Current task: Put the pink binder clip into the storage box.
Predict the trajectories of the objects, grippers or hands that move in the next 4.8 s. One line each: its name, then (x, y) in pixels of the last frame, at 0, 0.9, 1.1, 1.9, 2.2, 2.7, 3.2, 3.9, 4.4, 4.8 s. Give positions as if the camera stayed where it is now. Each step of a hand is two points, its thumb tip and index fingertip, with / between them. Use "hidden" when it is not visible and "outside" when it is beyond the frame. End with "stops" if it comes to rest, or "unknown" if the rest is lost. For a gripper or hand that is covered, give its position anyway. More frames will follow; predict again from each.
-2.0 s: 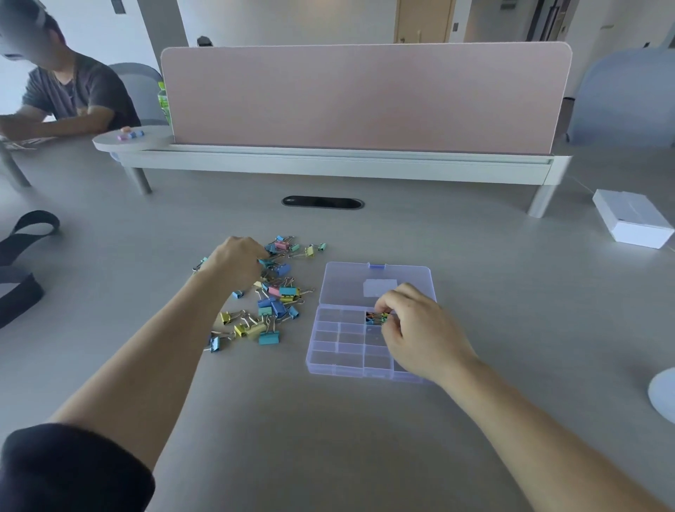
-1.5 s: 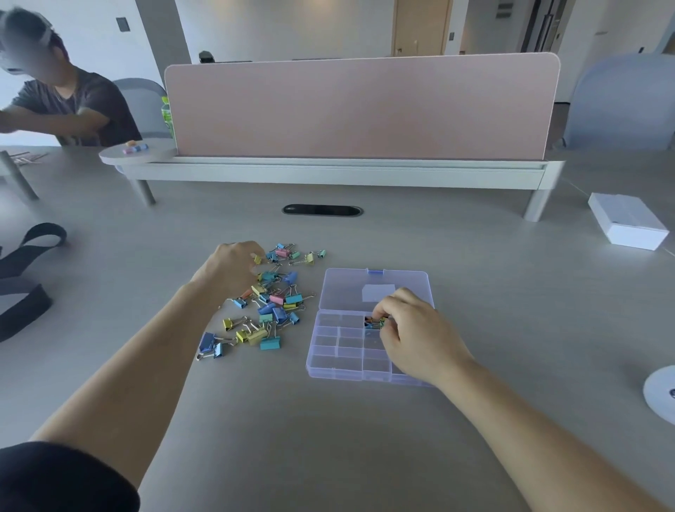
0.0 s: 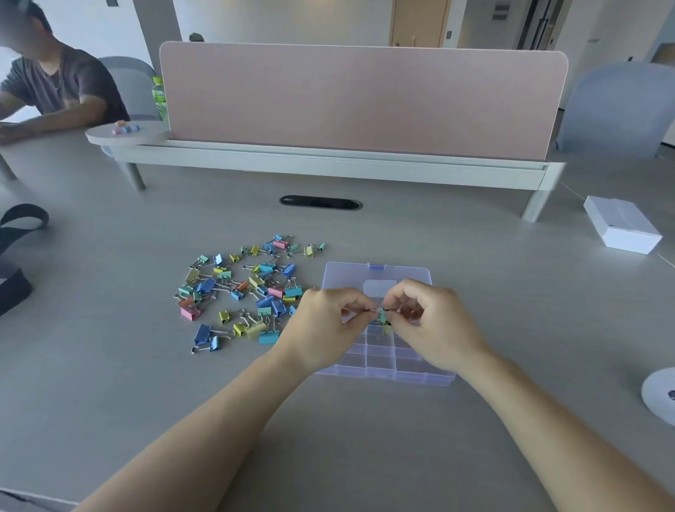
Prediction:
mint green binder clip: (382, 317) (388, 332) (388, 330) (384, 333) (390, 339) (387, 337) (387, 337) (385, 337) (382, 335) (378, 334)
left hand: (371, 312)/(376, 308) (363, 308)/(367, 314) (363, 309)/(363, 315) (372, 316)/(368, 320) (366, 309)/(368, 314) (371, 319)/(366, 317) (382, 330)/(381, 330) (380, 326)/(374, 322) (374, 316)/(358, 323) (295, 303)/(291, 307)
right hand: (388, 312)/(385, 312) (394, 327)/(391, 329) (393, 328)/(389, 331) (392, 321)/(391, 328) (393, 322)/(387, 328) (393, 321)/(388, 327) (392, 322)/(390, 329) (407, 329)/(391, 342) (399, 332)/(390, 344) (400, 329)/(392, 337)

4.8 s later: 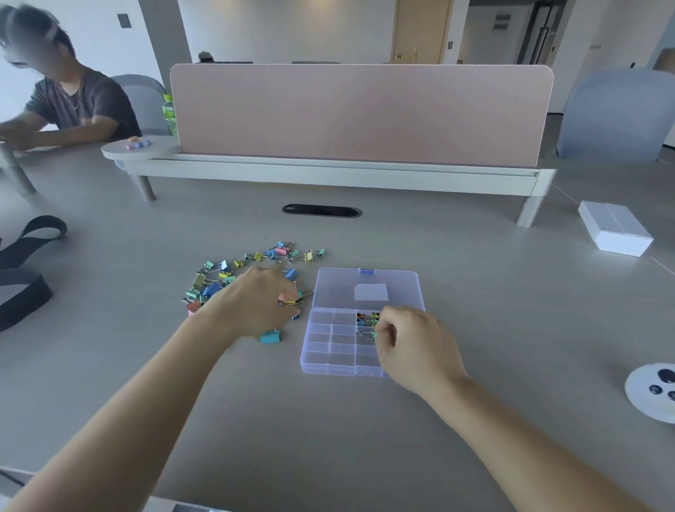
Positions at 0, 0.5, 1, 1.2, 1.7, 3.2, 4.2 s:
small blue binder clip: (292, 311) (292, 310) (345, 284) (353, 300) (358, 310) (370, 330) (355, 332)
left hand: (295, 305)/(290, 308) (299, 313)/(299, 307) (349, 284)/(368, 279) (369, 299)/(379, 300) (357, 315)/(359, 312) (360, 319)/(371, 314) (259, 273)/(266, 268)
right hand: (392, 328)/(385, 336) (396, 328)/(388, 334) (392, 326)/(385, 330) (391, 327)/(383, 330) (391, 329)/(384, 330) (376, 333)/(368, 331) (369, 335)/(361, 341)

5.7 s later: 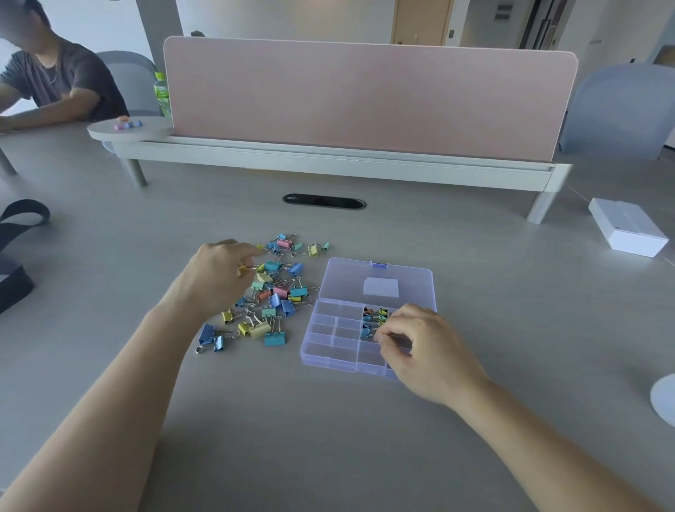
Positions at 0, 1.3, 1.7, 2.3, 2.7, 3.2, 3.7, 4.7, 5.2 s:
yellow binder clip: (243, 270) (373, 329) (382, 333) (382, 339) stops
left hand: (248, 267)/(259, 252) (374, 311)/(374, 313) (371, 323)/(377, 316) (364, 315)/(381, 313) (371, 321)/(383, 314) (371, 323)/(383, 314) (269, 267)/(283, 260) (251, 273)/(260, 266) (275, 286)/(269, 270)
right hand: (384, 337)/(376, 347) (377, 323)/(381, 321) (391, 330)/(384, 329) (389, 330)/(376, 333) (400, 333)/(374, 338) stops

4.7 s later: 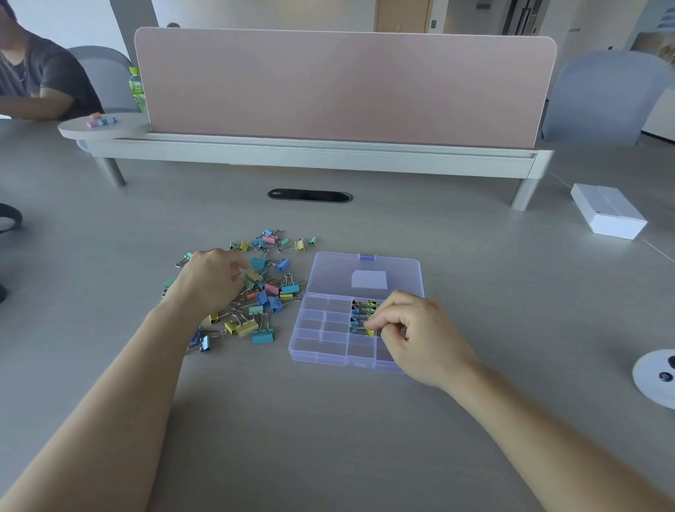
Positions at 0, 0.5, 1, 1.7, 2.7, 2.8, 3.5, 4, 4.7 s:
teal green binder clip: hidden (250, 276) (354, 311) (361, 324) hidden hidden (353, 330) stops
salmon pink binder clip: (250, 296) (250, 296) (250, 296) (250, 296) (250, 296) (250, 296) hidden hidden (354, 308)
left hand: (236, 271)/(246, 263) (261, 283)/(255, 267) (350, 314)/(355, 307) (353, 320)/(367, 323) (350, 320)/(355, 334) (349, 325)/(353, 340) (240, 286)/(235, 297) (236, 282)/(235, 289) (345, 299)/(345, 290)
right hand: (389, 321)/(365, 330) (389, 320)/(365, 329) (386, 322)/(367, 331) (389, 320)/(364, 327) (367, 330)/(361, 342) stops

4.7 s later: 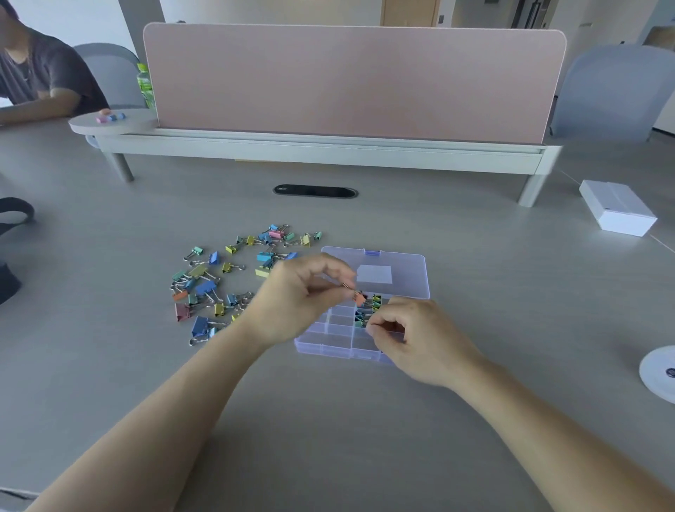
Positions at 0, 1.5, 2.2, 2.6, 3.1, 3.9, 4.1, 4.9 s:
salmon pink binder clip: (360, 299) (369, 321) (369, 328) (373, 326) stops
left hand: (350, 292)/(351, 283) (364, 317)/(365, 305) (356, 312)/(362, 305) (358, 316)/(364, 309) (358, 317)/(366, 319) (369, 337)/(369, 324) (367, 350)/(367, 329) (367, 351)/(374, 320)
right hand: (374, 324)/(370, 336) (382, 321)/(377, 325) (374, 320)/(370, 327) (377, 314)/(372, 323) (378, 311)/(373, 321) (399, 318)/(369, 326) (400, 320)/(368, 327) (394, 321)/(367, 329)

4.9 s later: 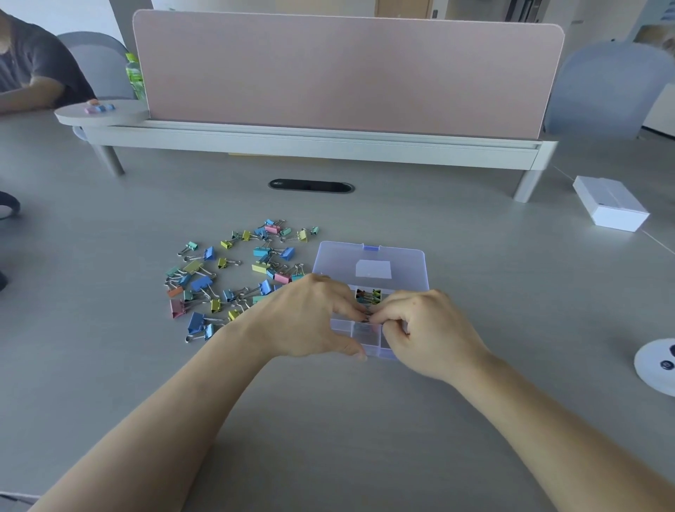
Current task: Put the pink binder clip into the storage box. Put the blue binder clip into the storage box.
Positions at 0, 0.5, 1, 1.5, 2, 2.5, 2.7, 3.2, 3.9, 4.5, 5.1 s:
clear purple storage box: (366, 300) (361, 299) (362, 303) (362, 303) (362, 303) (382, 310) stops
yellow binder clip: (223, 262) hidden hidden hidden (234, 269) (323, 285) (374, 295) (368, 318) (368, 321) (364, 326) (368, 327)
left hand: (367, 346)/(374, 315) (216, 254)/(235, 242) (228, 265)/(241, 258) (224, 268)/(245, 258) (232, 271)/(240, 249) (331, 276)/(335, 256) (367, 302)/(367, 292) (353, 315)/(359, 308) (350, 311)/(361, 309) (344, 298)/(341, 300) (271, 301)/(265, 293)
right hand: (394, 316)/(367, 324) (380, 323)/(356, 314) (391, 321)/(358, 311) (391, 321)/(359, 313) (386, 320)/(359, 314) (394, 308)/(378, 308) (383, 305)/(378, 304) (373, 313)/(371, 319) (378, 315)/(368, 321) (373, 321)/(376, 336) (374, 320)/(374, 335)

